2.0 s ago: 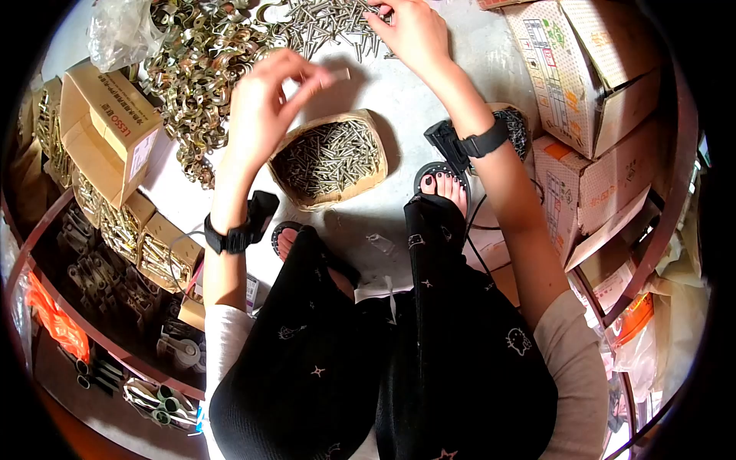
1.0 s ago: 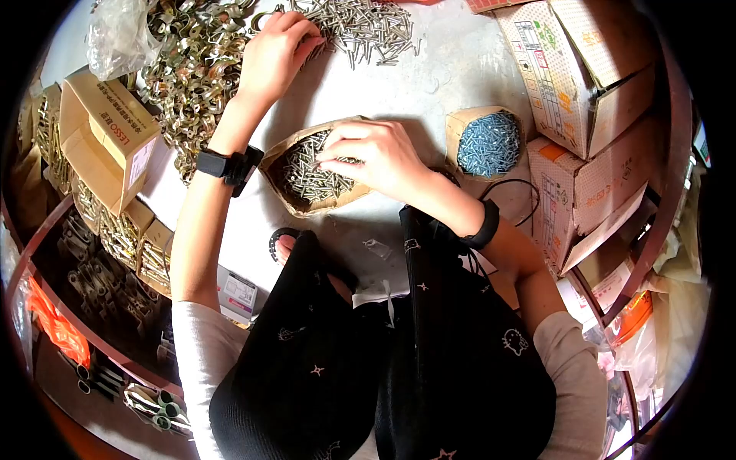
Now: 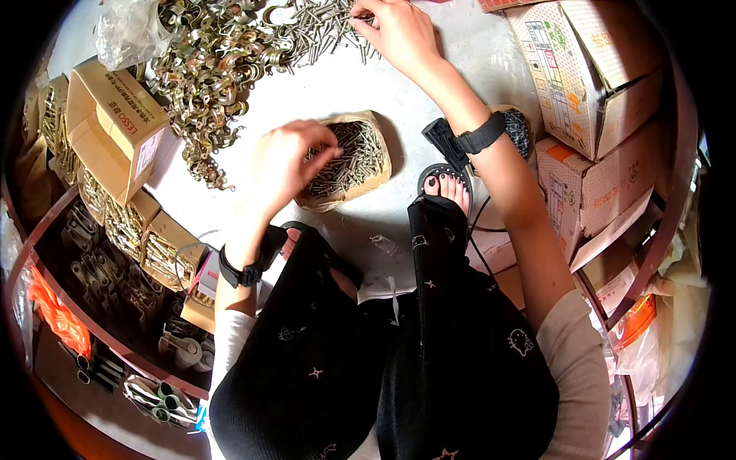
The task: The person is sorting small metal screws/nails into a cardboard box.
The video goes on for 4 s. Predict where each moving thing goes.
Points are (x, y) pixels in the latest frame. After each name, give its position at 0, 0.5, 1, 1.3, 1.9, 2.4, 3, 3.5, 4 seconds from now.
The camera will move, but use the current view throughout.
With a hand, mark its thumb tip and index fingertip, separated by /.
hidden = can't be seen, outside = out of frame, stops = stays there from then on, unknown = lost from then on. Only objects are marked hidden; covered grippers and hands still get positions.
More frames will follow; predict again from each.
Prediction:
small bunch of silver screws: hidden hidden (384, 28) (388, 32) (380, 38) (373, 43) (381, 80) (345, 151) hidden
small silver screw: hidden hidden hidden hidden hidden (347, 49) (311, 97) (294, 95) hidden
left hand: (334, 149)/(331, 141) (338, 48)/(326, 42) (319, 132)/(316, 121) (330, 114)/(327, 100) (334, 40)/(340, 14) (334, 50)/(340, 40) (308, 105)/(309, 84) (287, 96)/(286, 75) (344, 166)/(353, 152)
right hand: (360, 18)/(360, 5) (342, 126)/(344, 107) (371, 24)/(376, 19) (373, 28)/(376, 27) (375, 39)/(372, 18) (367, 47)/(368, 36) (346, 75)/(354, 71) (337, 148)/(334, 134) (356, 58)/(360, 55)

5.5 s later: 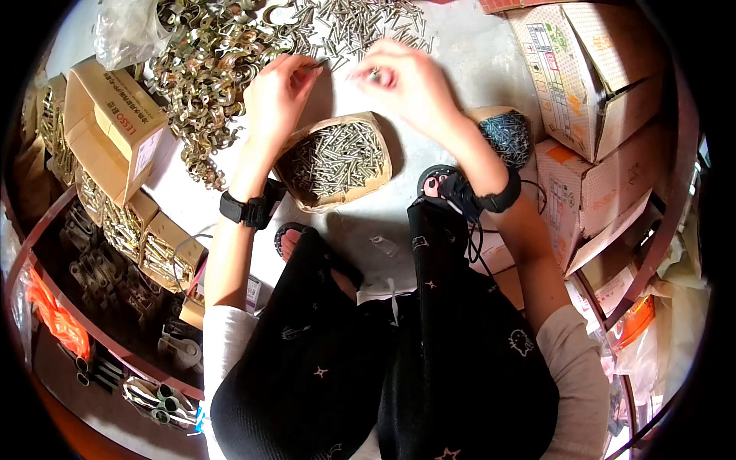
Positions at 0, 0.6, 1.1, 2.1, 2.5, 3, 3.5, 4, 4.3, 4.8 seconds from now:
small silver screw: (319, 64) (327, 75) (339, 130) hidden hidden hidden hidden hidden hidden hidden
small bunch of silver screws: (375, 76) (383, 63) (386, 44) (417, 75) hidden hidden hidden hidden hidden hidden
small silver screw: hidden hidden hidden (327, 65) (334, 143) hidden hidden hidden hidden hidden
small silver screw: hidden hidden hidden hidden hidden hidden hidden (432, 49) (434, 53) (413, 65)
left hand: (315, 67)/(310, 61) (311, 88)/(316, 83) (326, 129)/(330, 120) (314, 77)/(314, 72) (331, 144)/(330, 132) (285, 87)/(283, 77) (296, 66)/(294, 61) (318, 155)/(328, 144) (316, 158)/(321, 141) (312, 145)/(315, 131)
right hand: (348, 94)/(348, 92) (369, 59)/(371, 54) (378, 40)/(378, 38) (401, 64)/(406, 66) (423, 36)/(439, 36) (390, 52)/(401, 52) (380, 87)/(381, 85) (430, 53)/(430, 45) (432, 53)/(434, 49) (401, 80)/(403, 80)

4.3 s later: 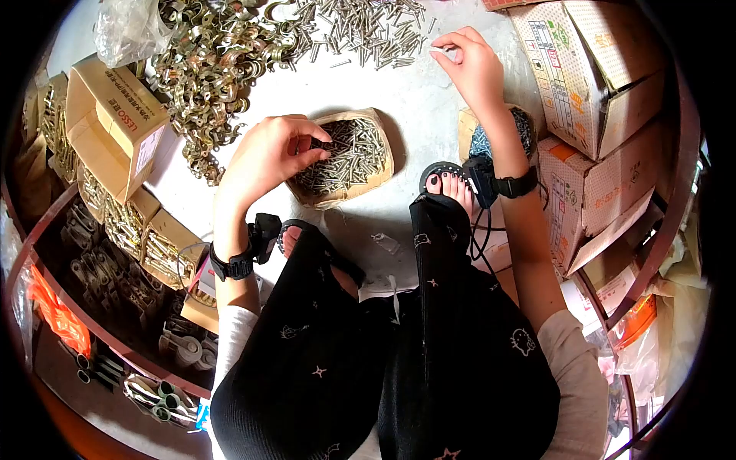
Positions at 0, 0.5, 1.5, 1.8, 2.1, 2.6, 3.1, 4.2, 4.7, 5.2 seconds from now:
small silver screw: (438, 49) (418, 61) hidden hidden hidden hidden hidden hidden hidden hidden
small bunch of silver screws: hidden hidden (379, 46) (377, 64) (362, 139) hidden hidden hidden hidden hidden
small silver screw: hidden hidden hidden hidden hidden (335, 49) (333, 90) hidden hidden hidden
small bunch of silver screws: hidden hidden hidden hidden hidden (373, 42) (385, 68) (367, 49) (365, 51) (368, 128)
small silver screw: hidden hidden hidden hidden hidden hidden hidden (326, 54) (325, 53) (311, 122)
left hand: (319, 153)/(325, 136) (316, 140)/(319, 126) (323, 95)/(328, 90) (320, 129)/(329, 121) (318, 54)/(325, 34) (323, 48)/(323, 43) (311, 92)/(315, 87) (319, 60)/(317, 51) (321, 52)/(319, 48) (299, 126)/(302, 121)
right hand: (436, 49)/(438, 46) (405, 76)/(408, 76) (371, 42)/(368, 38) (362, 65)/(362, 64) (345, 144)/(347, 134) (369, 41)/(364, 34) (353, 67)/(353, 63) (357, 48)/(358, 47) (348, 47)/(353, 38) (349, 130)/(354, 125)

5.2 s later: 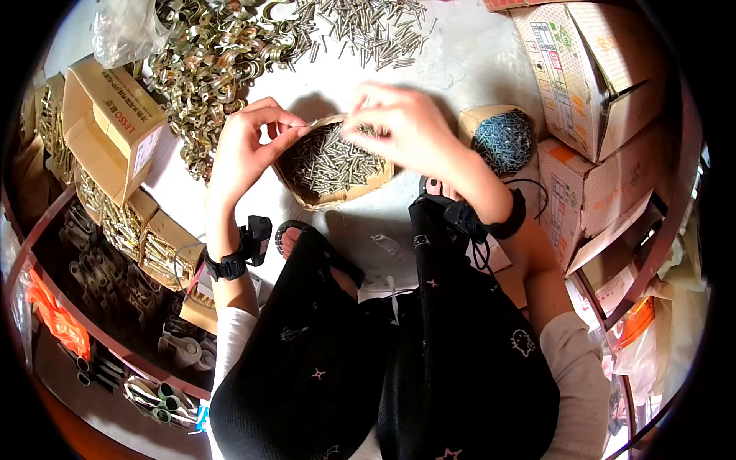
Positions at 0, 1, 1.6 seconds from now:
small silver screw: hidden (349, 48) (337, 78)
left hand: (298, 128)/(301, 123) (328, 47)/(323, 32) (314, 53)/(315, 43)
right hand: (348, 132)/(354, 128) (353, 52)/(358, 43) (349, 79)/(358, 77)

